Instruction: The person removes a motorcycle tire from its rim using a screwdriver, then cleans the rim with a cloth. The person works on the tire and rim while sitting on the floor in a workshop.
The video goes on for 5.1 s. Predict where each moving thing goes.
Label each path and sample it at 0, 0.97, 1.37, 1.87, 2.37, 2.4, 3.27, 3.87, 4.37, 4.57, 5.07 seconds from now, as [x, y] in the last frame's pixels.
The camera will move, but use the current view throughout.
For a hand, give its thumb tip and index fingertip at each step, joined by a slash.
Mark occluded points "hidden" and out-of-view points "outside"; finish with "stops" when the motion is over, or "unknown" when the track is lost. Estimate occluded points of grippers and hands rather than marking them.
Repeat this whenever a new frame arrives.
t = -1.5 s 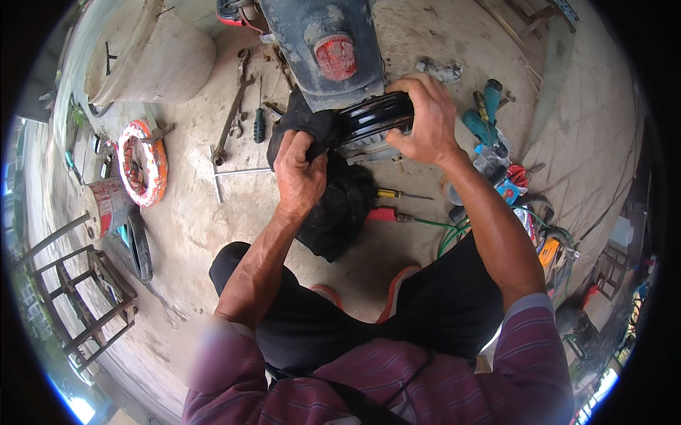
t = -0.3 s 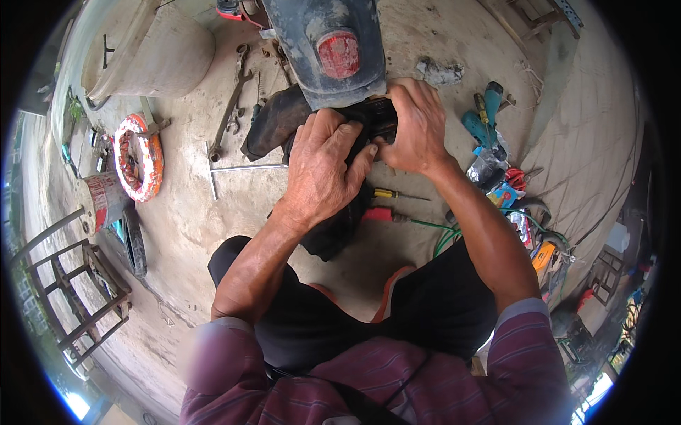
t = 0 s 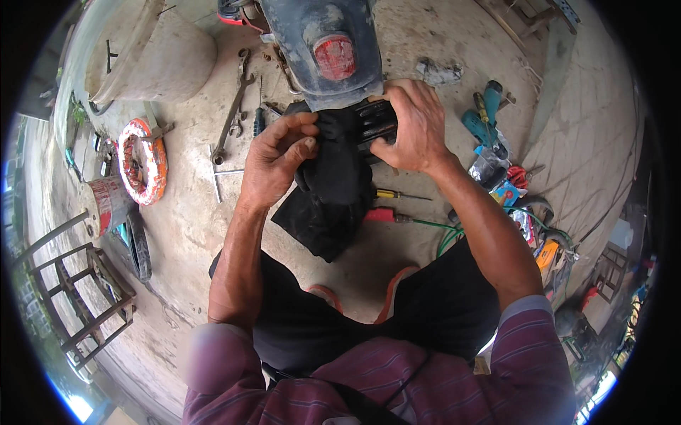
black wheel rim with hub motor: [375, 123] [353, 129] [352, 128] [361, 124] [358, 131] [357, 130] [352, 126] [354, 127] [349, 127] [352, 124] [332, 129]
black cloth: [330, 186] [294, 192] [307, 191] [334, 203] [331, 200] [330, 200] [325, 199] [335, 200] [329, 197] [331, 195] [318, 203]
left hand: [318, 148]/[319, 125] [210, 171]/[216, 167] [239, 124]/[242, 134] [334, 154]/[336, 131] [319, 160]/[328, 145] [315, 160]/[323, 145] [299, 151]/[303, 139] [333, 127]/[327, 119] [313, 133]/[304, 134] [325, 120]/[315, 112] [287, 139]/[285, 127]
right hand: [380, 134]/[383, 94] [379, 133]/[382, 96] [379, 131]/[388, 92] [375, 130]/[384, 93] [380, 139]/[382, 101] [380, 136]/[384, 99] [379, 127]/[387, 92] [365, 138]/[367, 95] [370, 135]/[377, 94] [368, 133]/[375, 93] [342, 141]/[365, 85]

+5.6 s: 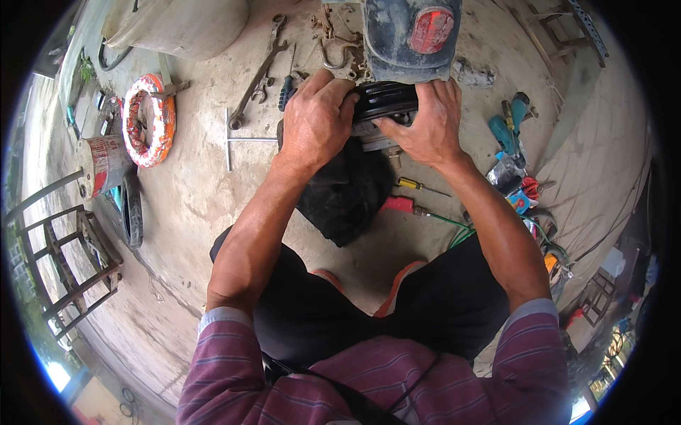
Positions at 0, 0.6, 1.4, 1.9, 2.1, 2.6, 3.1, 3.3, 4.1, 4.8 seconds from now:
black wheel rim with hub motor: [381, 106] [369, 107] [397, 104] [405, 114] [398, 110] [414, 106] [395, 113] [391, 109] [401, 108] [408, 111]
black cloth: [343, 187] [336, 187] [340, 187] [341, 194] [341, 190] [336, 169] [339, 182] [332, 183] [342, 181] [343, 183]
left hand: [350, 98]/[350, 86] [313, 118]/[311, 111] [344, 112]/[342, 99] [349, 118]/[349, 110] [354, 108]/[351, 98] [390, 134]/[400, 111] [331, 141]/[333, 126] [312, 134]/[314, 120] [323, 132]/[325, 124] [345, 122]/[340, 112]
right hand: [380, 118]/[403, 73] [386, 114]/[408, 73] [426, 106]/[440, 63] [442, 126]/[447, 82] [407, 121]/[431, 72] [401, 125]/[431, 69] [404, 124]/[432, 72] [410, 118]/[435, 69] [424, 114]/[451, 71] [440, 115]/[462, 75]

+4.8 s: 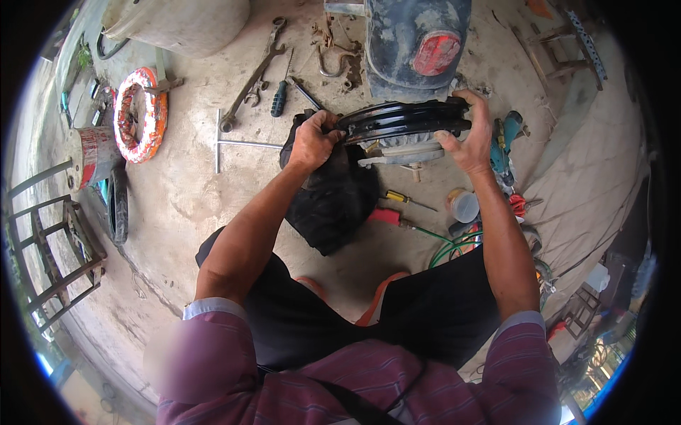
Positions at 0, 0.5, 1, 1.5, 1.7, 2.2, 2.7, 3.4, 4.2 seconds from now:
black wheel rim with hub motor: [402, 124] [410, 122] [408, 120] [409, 117] [407, 115] [419, 133] [405, 131] [418, 129] [403, 132]
left hand: [337, 131]/[333, 120] [358, 131]/[355, 122] [352, 131]/[348, 124] [356, 141]/[347, 128] [353, 138]/[344, 130] [393, 165]/[381, 156] [330, 147]/[327, 135] [393, 133]/[389, 114] [331, 148]/[323, 138]
right hand: [434, 130]/[459, 92] [436, 129]/[459, 91] [447, 123]/[466, 90] [444, 122]/[465, 90] [442, 119]/[463, 86] [440, 101]/[441, 95] [439, 96]/[441, 91] [431, 102]/[441, 95] [433, 97]/[437, 91]

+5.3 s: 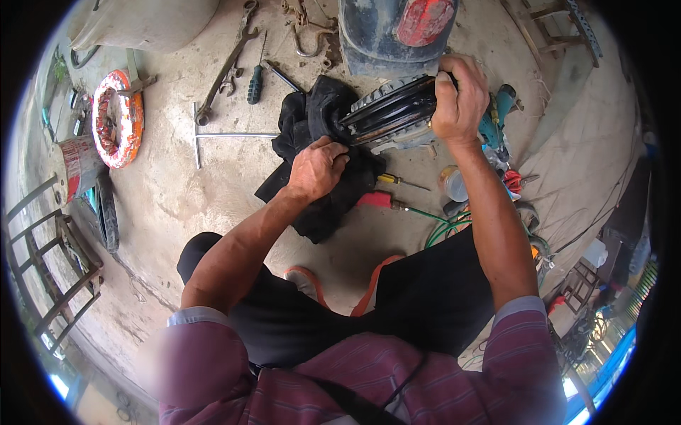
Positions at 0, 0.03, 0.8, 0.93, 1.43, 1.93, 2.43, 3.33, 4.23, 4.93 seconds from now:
black wheel rim with hub motor: [390, 113] [393, 110] [405, 104] [410, 104] [410, 102] [415, 99] [418, 97] [404, 111] [411, 110] [423, 110]
black cloth: [319, 159] [319, 157] [318, 157] [320, 158] [323, 168] [325, 165] [324, 162] [323, 158] [295, 147] [333, 135]
left hand: [340, 157]/[340, 148] [343, 154]/[343, 145] [351, 140]/[349, 122] [352, 142]/[350, 128] [363, 115]/[357, 107] [347, 118]/[340, 109] [375, 137]/[361, 97] [317, 128]/[302, 101] [252, 133]/[251, 124] [377, 160]/[375, 132]
right hand: [438, 74]/[433, 68] [441, 74]/[436, 68] [469, 69]/[456, 61] [473, 70]/[460, 63] [465, 67]/[454, 61] [475, 65]/[462, 59] [479, 59]/[465, 51] [424, 78]/[430, 73] [439, 72]/[438, 70] [445, 70]/[445, 65]

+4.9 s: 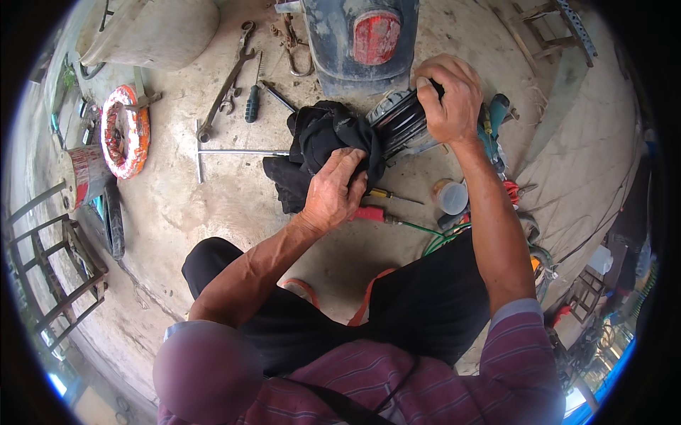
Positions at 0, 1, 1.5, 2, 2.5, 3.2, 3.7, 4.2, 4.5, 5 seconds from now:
black wheel rim with hub motor: [401, 123] [406, 114] [396, 121] [404, 114] [393, 117] [372, 130] [381, 128] [395, 120] [380, 120] [387, 123]
black cloth: [322, 152] [322, 154] [318, 154] [316, 151] [302, 142] [312, 158] [315, 162] [321, 153] [311, 153] [303, 152]
left hand: [362, 175]/[360, 147] [387, 166]/[388, 142] [361, 174]/[356, 151] [357, 154]/[349, 119] [371, 154]/[354, 119] [321, 135]/[305, 107] [312, 139]/[304, 144] [356, 142]/[344, 123] [320, 153]/[311, 151] [354, 157]/[351, 152]
right hand: [420, 81]/[422, 77] [423, 75]/[421, 72] [426, 74]/[424, 70] [428, 69]/[426, 65] [419, 72]/[419, 66] [399, 88]/[403, 81] [405, 85]/[407, 78] [407, 86]/[409, 81] [411, 77]/[410, 73] [416, 79]/[414, 76]

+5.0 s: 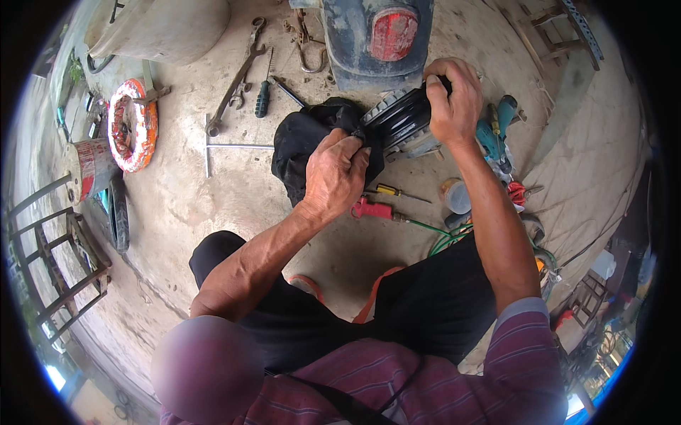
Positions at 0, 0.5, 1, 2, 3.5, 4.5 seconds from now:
black wheel rim with hub motor: [401, 120] [396, 121] [419, 126] [401, 117] [390, 124] [397, 123]
black cloth: [317, 146] [320, 155] [312, 149] [312, 157] [316, 153] [298, 142]
left hand: [367, 153]/[365, 148] [293, 132]/[288, 141] [404, 171]/[403, 120] [366, 153]/[350, 125] [342, 170]/[339, 165] [397, 196]/[399, 187]

